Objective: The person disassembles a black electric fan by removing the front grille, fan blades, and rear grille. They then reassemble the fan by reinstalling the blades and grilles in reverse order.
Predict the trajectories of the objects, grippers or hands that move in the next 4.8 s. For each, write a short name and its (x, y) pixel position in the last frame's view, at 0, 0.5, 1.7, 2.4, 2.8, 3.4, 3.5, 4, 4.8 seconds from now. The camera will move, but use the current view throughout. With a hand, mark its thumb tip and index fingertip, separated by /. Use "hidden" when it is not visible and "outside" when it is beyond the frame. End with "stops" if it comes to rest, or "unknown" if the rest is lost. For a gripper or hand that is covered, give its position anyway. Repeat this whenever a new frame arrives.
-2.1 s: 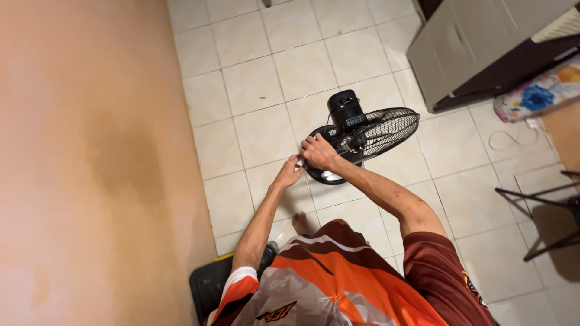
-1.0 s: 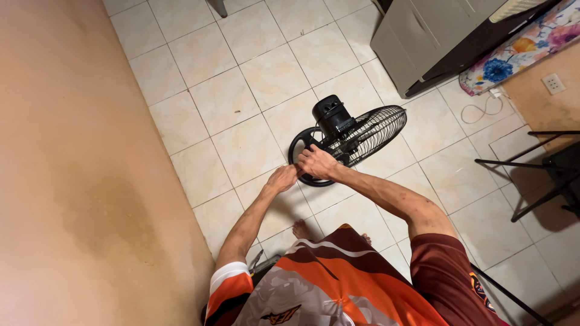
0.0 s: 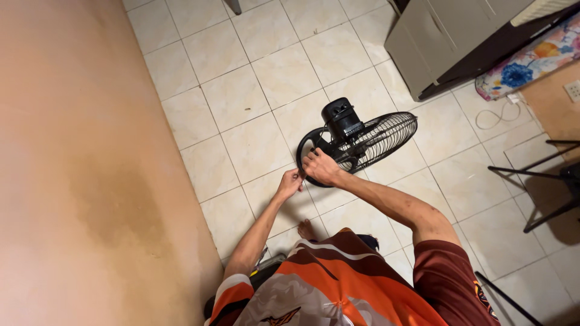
black wire front fan grille: (364, 154) (369, 158) (365, 158) (358, 164) (356, 167) (355, 167) (353, 164) (360, 160) (359, 162)
left hand: (306, 172)/(304, 178) (309, 174)/(306, 182) (331, 177)/(335, 172) (315, 186)/(321, 176) (314, 185)/(318, 176) (315, 187)/(320, 181) (307, 197)/(310, 193) (399, 136)/(388, 123) (396, 152)/(403, 124)
right hand: (311, 170)/(311, 167) (321, 211)/(320, 211) (368, 156)/(352, 152) (379, 149)/(372, 155) (380, 149)/(377, 151) (381, 150)/(376, 154) (392, 144)/(387, 149) (404, 120)/(398, 123) (409, 126)/(400, 122)

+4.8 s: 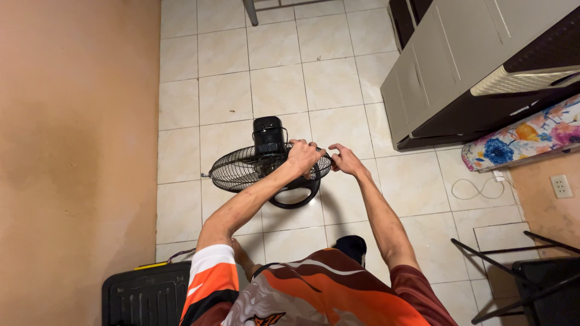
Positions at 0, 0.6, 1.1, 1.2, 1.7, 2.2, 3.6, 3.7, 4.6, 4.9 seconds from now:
black wire front fan grille: (270, 177) (268, 178) (281, 176) (281, 174) (281, 174) (282, 175) (280, 177) (279, 178) (291, 184) (289, 186)
left hand: (306, 178)/(321, 151) (309, 176)/(326, 150) (245, 199)/(250, 195) (222, 190)/(230, 190) (219, 183)/(231, 186) (217, 174)/(220, 174) (207, 178)/(215, 173) (202, 180)/(211, 175) (253, 189)/(257, 189) (255, 191)/(258, 192)
right hand: (335, 155)/(331, 150) (337, 155)/(337, 152) (344, 151)/(335, 157) (344, 150)/(335, 157) (340, 154)/(334, 157) (340, 152)/(334, 158) (346, 155)/(337, 158) (349, 158)/(337, 160) (313, 179)/(309, 180) (313, 181)/(308, 184)

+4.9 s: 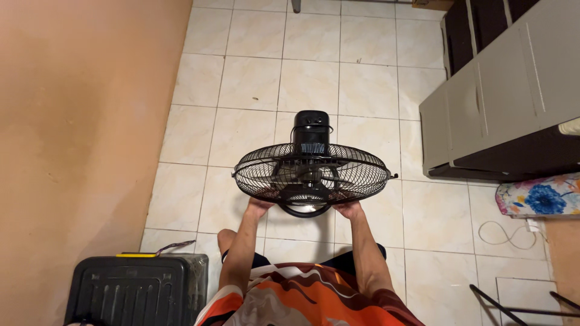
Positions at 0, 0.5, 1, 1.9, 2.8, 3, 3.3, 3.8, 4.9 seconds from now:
black wire front fan grille: (311, 184) (309, 181) (309, 185) (372, 262) outside outside outside outside outside
left hand: (270, 181)/(274, 183) (270, 187)/(274, 185) (269, 185)/(278, 182) (303, 204)/(318, 206) outside outside outside outside outside
right hand: (339, 184)/(333, 186) (339, 185)/(332, 182) (340, 186)/(333, 186) (429, 259)/(414, 251) outside outside outside outside outside

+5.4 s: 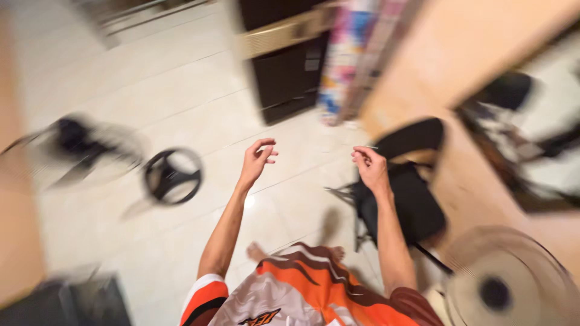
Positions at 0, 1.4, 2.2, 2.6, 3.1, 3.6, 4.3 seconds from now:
translucent gray fan blades: (91, 156) (80, 176) (84, 176) (88, 176) (101, 173) stops
black blade lock cap: hidden (53, 182) (35, 176) (26, 174) (48, 171) stops
left hand: (270, 147)/(274, 142) (19, 180)/(9, 169) (25, 167)/(33, 161) (7, 179)/(17, 174) (30, 178)/(46, 182) (36, 163)/(57, 170) (40, 168)/(51, 175)
right hand: (357, 153)/(356, 148) (42, 190)/(55, 197) (23, 179)/(27, 179) (16, 176)/(19, 177) (32, 172)/(47, 174) (50, 160)/(49, 167) (47, 163)/(40, 169)

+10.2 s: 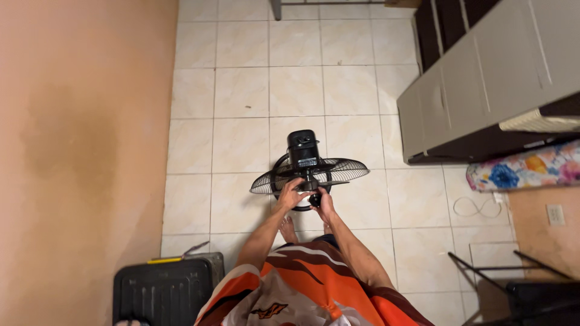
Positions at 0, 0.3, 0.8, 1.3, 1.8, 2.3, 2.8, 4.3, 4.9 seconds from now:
translucent gray fan blades: (310, 185) (314, 203) (447, 245) outside outside outside outside outside hidden
black blade lock cap: (314, 200) (319, 219) (399, 291) outside outside outside outside outside hidden
left hand: (314, 193)/(304, 179) (312, 209)/(307, 199) (426, 238)/(426, 223) outside outside outside outside outside outside/(432, 325)
right hand: (318, 183)/(308, 188) (320, 201)/(309, 207) (386, 283)/(386, 268) outside outside outside outside outside (429, 306)/(424, 298)

